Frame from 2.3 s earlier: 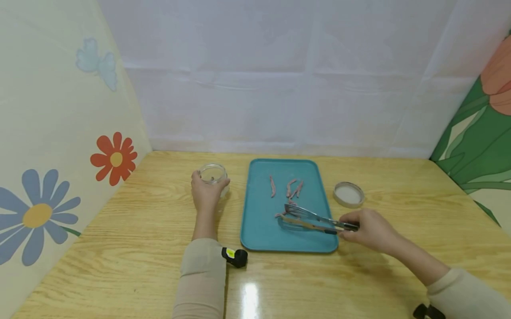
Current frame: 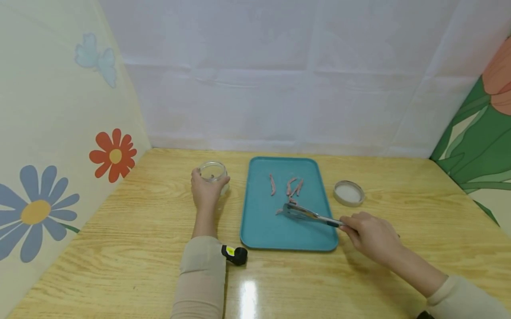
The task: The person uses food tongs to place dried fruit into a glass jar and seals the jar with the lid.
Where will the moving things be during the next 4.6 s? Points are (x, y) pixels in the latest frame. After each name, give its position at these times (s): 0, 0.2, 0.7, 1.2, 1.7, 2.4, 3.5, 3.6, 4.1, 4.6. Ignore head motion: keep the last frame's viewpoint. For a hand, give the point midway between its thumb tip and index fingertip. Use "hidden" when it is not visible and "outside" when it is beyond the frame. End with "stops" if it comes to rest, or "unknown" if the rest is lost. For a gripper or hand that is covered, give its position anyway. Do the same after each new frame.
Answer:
metal food tongs: (319, 218) (321, 216) (324, 207) (322, 196) (315, 181) (296, 166) (256, 163) (254, 164) (248, 169) (244, 173)
wavy pink dried fruit strip: (286, 211) (286, 209) (288, 198) (286, 185) (279, 171) (261, 155) (223, 153) (221, 154) (217, 161) (213, 164)
right hand: (330, 227) (332, 226) (335, 217) (332, 207) (326, 194) (306, 177) (266, 177) (263, 177) (254, 181) (248, 182)

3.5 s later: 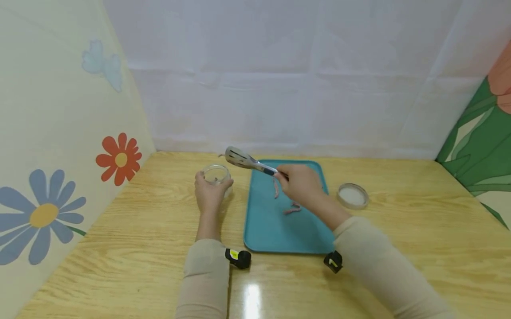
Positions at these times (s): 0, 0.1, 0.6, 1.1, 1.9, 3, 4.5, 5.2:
metal food tongs: (259, 166) (257, 166) (251, 172) (247, 176) (247, 176) (264, 168) (301, 170) (300, 186)
wavy pink dried fruit strip: (227, 156) (225, 156) (220, 163) (216, 167) hidden hidden hidden hidden
right hand: (270, 179) (266, 180) (257, 183) (251, 184) (249, 183) (268, 178) (305, 182) (306, 197)

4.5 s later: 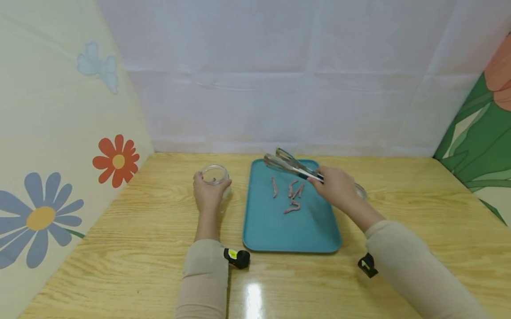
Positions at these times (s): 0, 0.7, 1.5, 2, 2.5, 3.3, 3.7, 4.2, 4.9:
metal food tongs: (299, 169) (298, 185) (299, 188) (300, 188) (303, 189) (305, 189) (304, 181) (298, 170) (277, 161)
pink dried fruit strip: (275, 187) (275, 187) (275, 187) (276, 186) (276, 187) (277, 187) (275, 176) (269, 164) (245, 152)
right hand: (303, 180) (304, 196) (304, 197) (305, 197) (309, 198) (312, 198) (310, 190) (304, 179) (283, 171)

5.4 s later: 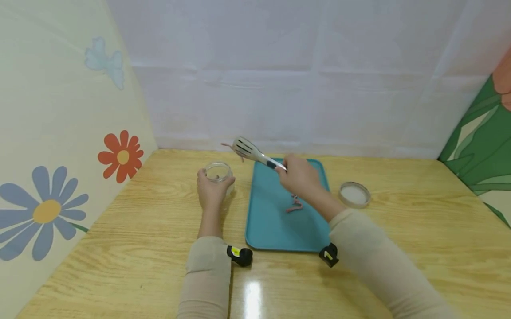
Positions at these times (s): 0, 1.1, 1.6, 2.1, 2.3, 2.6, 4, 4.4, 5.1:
metal food tongs: (266, 159) (246, 170) (244, 174) (245, 175) (245, 175) (244, 175) (277, 160) (293, 158) (312, 162)
pink dried fruit strip: (233, 148) (217, 155) (216, 161) (217, 167) hidden hidden hidden hidden hidden
right hand: (271, 170) (249, 179) (248, 183) (249, 185) (249, 185) (249, 185) (280, 173) (297, 171) (316, 175)

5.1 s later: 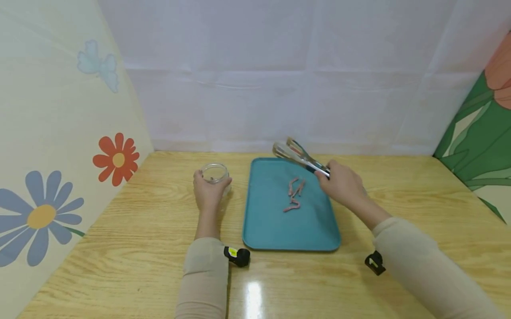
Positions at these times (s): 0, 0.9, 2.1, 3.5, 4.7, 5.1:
metal food tongs: (308, 161) (314, 181) (312, 186) (312, 189) (311, 179) (301, 166)
curved pink dried fruit strip: (291, 184) (291, 184) (291, 184) (287, 182) (279, 168) (268, 151)
right hand: (313, 174) (322, 192) (315, 194) (317, 198) (313, 184) (305, 175)

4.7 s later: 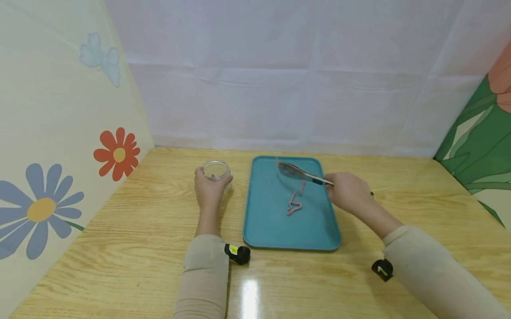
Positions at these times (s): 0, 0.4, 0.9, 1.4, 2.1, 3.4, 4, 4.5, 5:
metal food tongs: (312, 178) (303, 166) (285, 154) (269, 154) (249, 168) (240, 175) (240, 175) (246, 172) (264, 163)
curved pink dried fruit strip: (280, 167) (270, 150) (250, 132) (233, 128) (216, 147) (210, 162) (213, 171) stops
right hand: (314, 184) (306, 175) (287, 163) (270, 162) (249, 177) (241, 185) (241, 183) (248, 183) (266, 172)

